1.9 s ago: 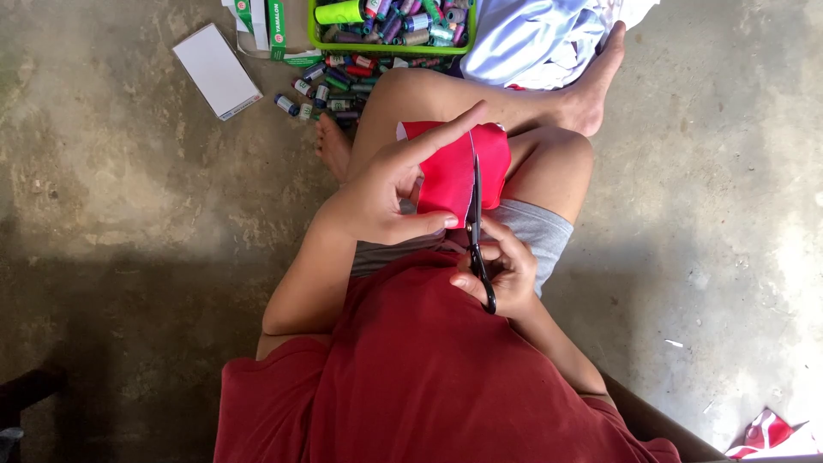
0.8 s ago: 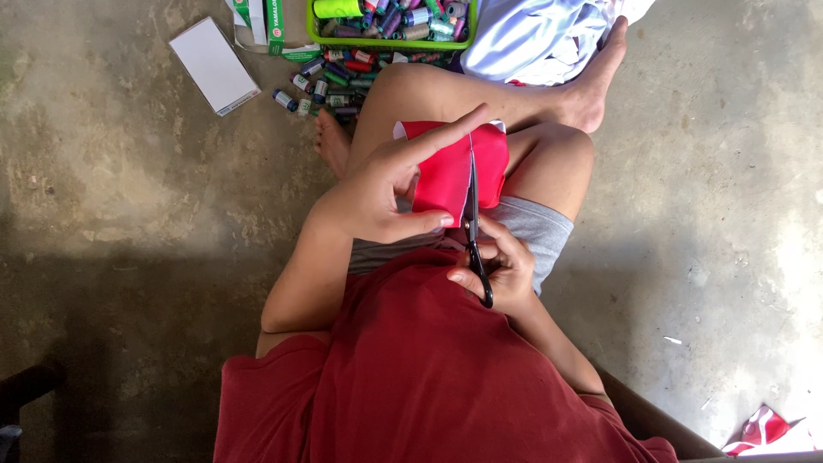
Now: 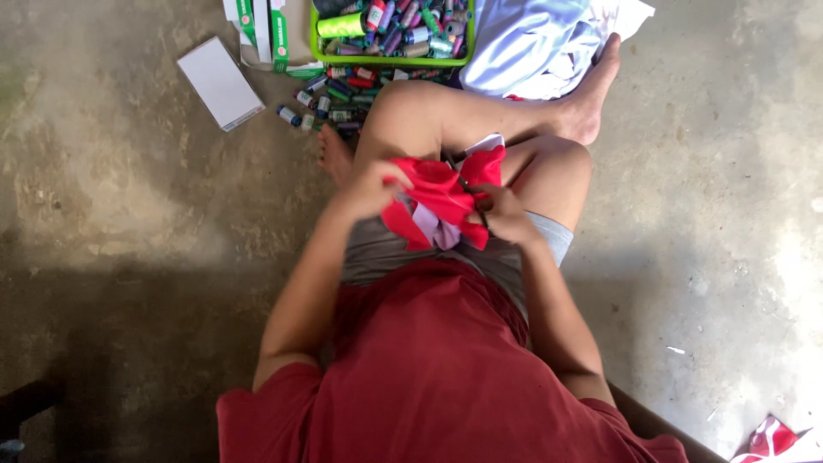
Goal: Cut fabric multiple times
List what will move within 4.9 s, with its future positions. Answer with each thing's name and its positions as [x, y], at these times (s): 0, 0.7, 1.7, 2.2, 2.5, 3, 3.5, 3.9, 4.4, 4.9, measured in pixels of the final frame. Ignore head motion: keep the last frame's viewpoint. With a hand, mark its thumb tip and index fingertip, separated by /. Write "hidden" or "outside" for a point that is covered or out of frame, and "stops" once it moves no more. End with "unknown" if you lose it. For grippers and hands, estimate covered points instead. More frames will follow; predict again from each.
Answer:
black scissors: [468, 190] [530, 156] [653, 164] [549, 208] [542, 211] [511, 239] [526, 227] [580, 203] [569, 235] [522, 252]
red and white fabric piece: [444, 197] [397, 88] [497, 193] [480, 215] [470, 217] [459, 217] [472, 215] [481, 172] [491, 141] [503, 138]
left hand: [398, 190]/[410, 188] [414, 182]/[386, 149] [424, 132]/[452, 128] [433, 234]/[442, 207] [419, 225]/[420, 207] [392, 175]/[405, 175] [423, 196]/[442, 194] [402, 107]/[417, 80] [504, 126]/[497, 20] [520, 163]/[526, 51]
right hand: [458, 218]/[464, 191] [501, 213]/[533, 201] [579, 213]/[632, 153] [521, 241]/[538, 197] [516, 246]/[533, 200] [493, 273]/[508, 232] [509, 262]/[527, 218] [549, 233]/[579, 190] [551, 286]/[560, 216] [523, 312]/[508, 243]

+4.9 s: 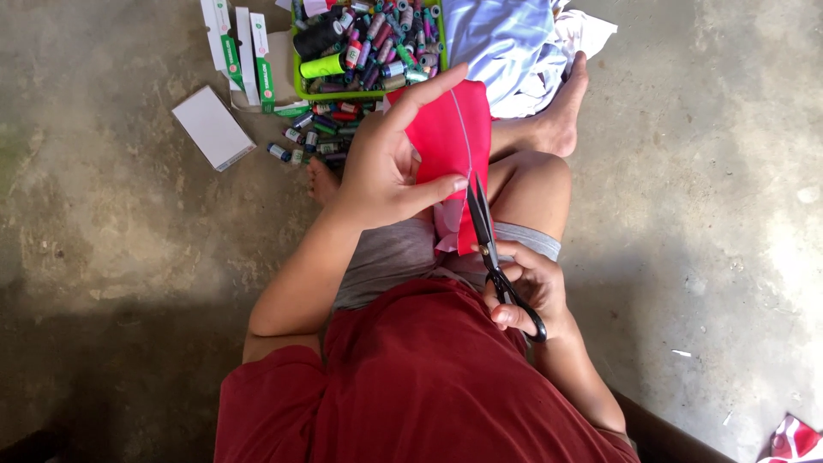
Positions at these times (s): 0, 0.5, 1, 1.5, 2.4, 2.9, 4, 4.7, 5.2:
black scissors: [491, 258] [487, 257] [485, 259] [485, 257] [481, 259] [476, 258] [519, 172] [559, 157] [466, 228]
red and white fabric piece: [453, 154] [461, 168] [463, 173] [460, 174] [455, 181] [449, 180] [441, 183] [436, 188] [421, 177]
left hand: [471, 175]/[462, 78] [475, 203]/[476, 98] [475, 210]/[474, 101] [474, 216]/[471, 104] [460, 225]/[465, 113] [455, 223]/[458, 103] [376, 113]/[390, 106] [407, 152]/[399, 106] [420, 157]/[389, 104]
right hand: [495, 315]/[479, 252] [472, 314]/[485, 236] [463, 305]/[486, 240] [458, 304]/[483, 241] [456, 305]/[480, 244] [454, 302]/[475, 243] [492, 171]/[501, 163] [534, 202]/[552, 167] [462, 267]/[461, 228]

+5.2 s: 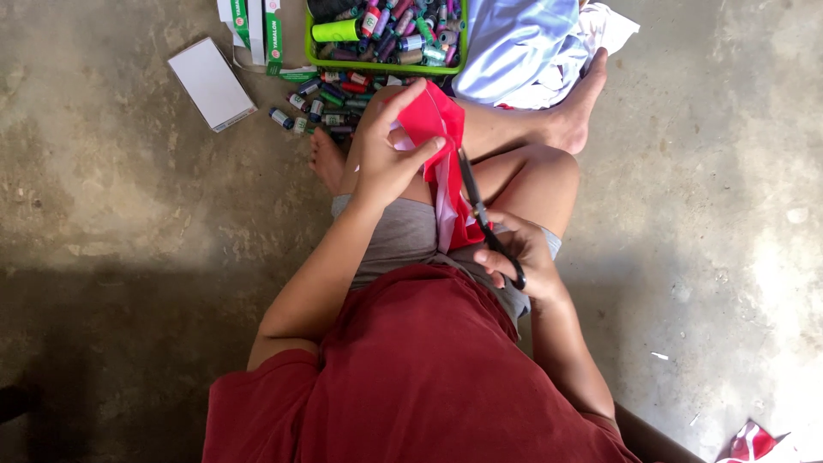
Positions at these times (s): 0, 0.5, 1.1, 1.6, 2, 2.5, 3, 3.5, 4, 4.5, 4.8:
black scissors: [482, 219] [481, 213] [464, 211] [457, 215] [461, 228] [468, 242] [473, 245] [469, 243] [466, 243] [457, 238] [463, 247]
red and white fabric piece: [444, 161] [441, 155] [424, 153] [427, 157] [436, 162] [444, 165] [452, 184] [452, 188] [453, 193] [447, 191] [446, 189]
left hand: [445, 139]/[420, 79] [428, 141]/[418, 101] [391, 167]/[384, 141] [385, 141]/[398, 129] [427, 168]/[423, 134] [449, 190]/[441, 97] [443, 165]/[450, 145] [445, 177]/[443, 147] [447, 175]/[447, 141] [434, 170]/[436, 149] [447, 189]/[442, 132]
right hand: [474, 257]/[476, 218] [469, 248]/[472, 212] [453, 242]/[456, 211] [450, 247]/[453, 215] [463, 269]/[453, 228] [464, 287]/[463, 236] [466, 288]/[465, 235] [464, 286]/[456, 235] [458, 285]/[457, 233] [450, 281]/[451, 232] [453, 292]/[455, 235]

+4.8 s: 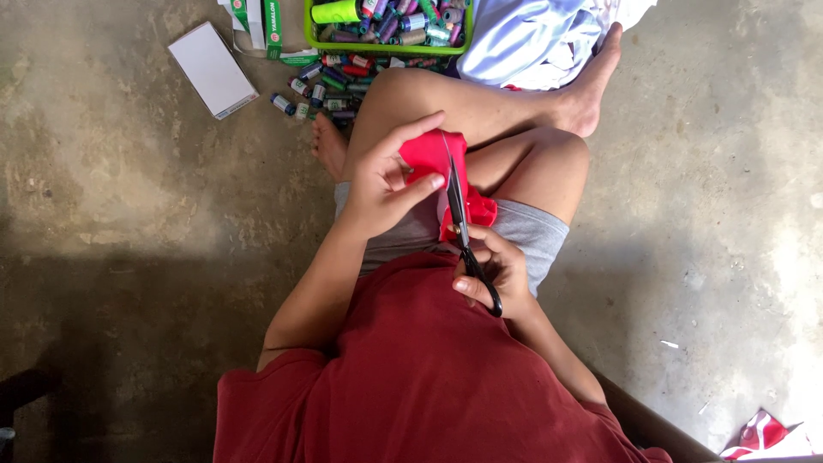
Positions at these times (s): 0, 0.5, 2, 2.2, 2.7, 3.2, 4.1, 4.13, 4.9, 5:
black scissors: [463, 237] [466, 241] [470, 241] [469, 241] [469, 242] [469, 242] [466, 239] [466, 239] [474, 197] [488, 198]
red and white fabric piece: [444, 177] [446, 181] [451, 185] [451, 185] [450, 188] [449, 188] [449, 189] [449, 189] [436, 199] [422, 194]
left hand: [444, 177]/[438, 117] [446, 196]/[437, 119] [451, 201]/[453, 137] [450, 204]/[451, 140] [449, 204]/[450, 142] [449, 201]/[448, 141] [448, 199]/[448, 141] [449, 199]/[449, 141] [424, 171]/[426, 157] [388, 154]/[378, 137]
right hand: [452, 282]/[454, 224] [451, 288]/[462, 228] [450, 286]/[463, 227] [450, 286]/[461, 227] [449, 282]/[462, 228] [448, 282]/[463, 227] [447, 278]/[463, 229] [446, 278]/[462, 227] [448, 221]/[472, 187] [459, 210]/[489, 182]

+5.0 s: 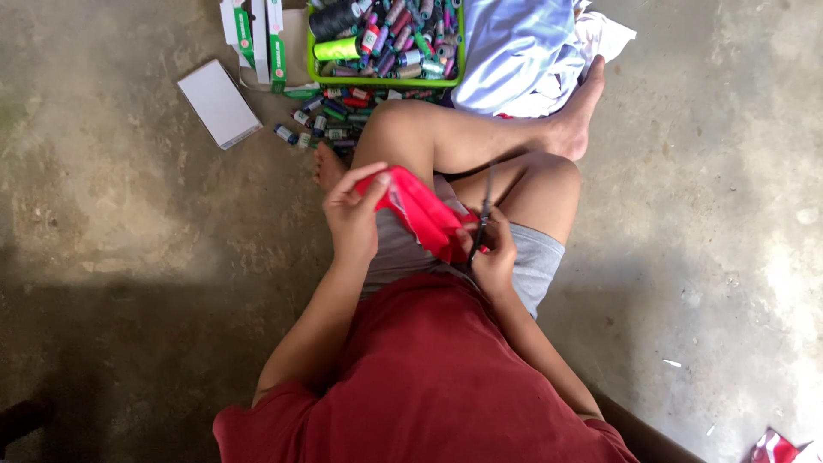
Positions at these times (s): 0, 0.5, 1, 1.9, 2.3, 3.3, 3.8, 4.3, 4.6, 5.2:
black scissors: [484, 219] [484, 209] [447, 214] [439, 218] [436, 214] [546, 190] [483, 229] [486, 237] stops
red and white fabric piece: [420, 215] [454, 239] [451, 239] [408, 212] [404, 217] [469, 167] [479, 152] [481, 154] [482, 156] [483, 162]
left hand: [387, 177]/[378, 162] [472, 281]/[475, 262] [448, 241]/[456, 231] [397, 209]/[407, 197] [377, 221]/[388, 210] [417, 196]/[430, 159] [446, 157]/[450, 88] [466, 168]/[461, 82] [469, 188]/[467, 97] [477, 208]/[477, 112]
right hand: [456, 230]/[484, 203] [450, 253]/[481, 214] [436, 264]/[443, 229] [423, 242]/[436, 213] [420, 240]/[432, 215] [519, 222]/[541, 194] [486, 277]/[487, 219] [496, 288]/[487, 226] [495, 289]/[488, 225] [482, 299]/[489, 229]

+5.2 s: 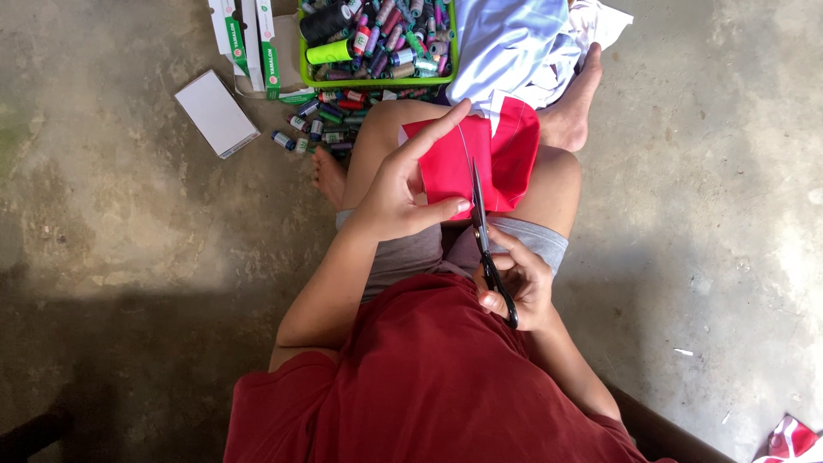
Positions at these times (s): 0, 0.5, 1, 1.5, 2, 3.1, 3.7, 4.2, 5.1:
black scissors: [482, 240] [481, 241] [479, 242] [478, 243] [476, 244] [510, 181] [592, 144] [588, 227] [535, 232]
red and white fabric piece: [473, 161] [471, 162] [470, 163] [468, 164] [467, 165] [479, 195] [469, 162] [501, 129] [557, 147]
left hand: [470, 207]/[464, 110] [470, 210]/[465, 111] [467, 212]/[464, 113] [464, 215]/[461, 117] [464, 219]/[457, 116] [461, 243]/[461, 194] [403, 108]/[424, 95] [463, 150]/[478, 137] [550, 147]/[583, 62]
right hand: [481, 297]/[486, 226] [476, 297]/[484, 228] [472, 296]/[481, 231] [469, 296]/[478, 234] [467, 296]/[478, 235] [473, 204]/[511, 177] [575, 147]/[609, 110] [564, 254]/[590, 196] [519, 282]/[531, 218]

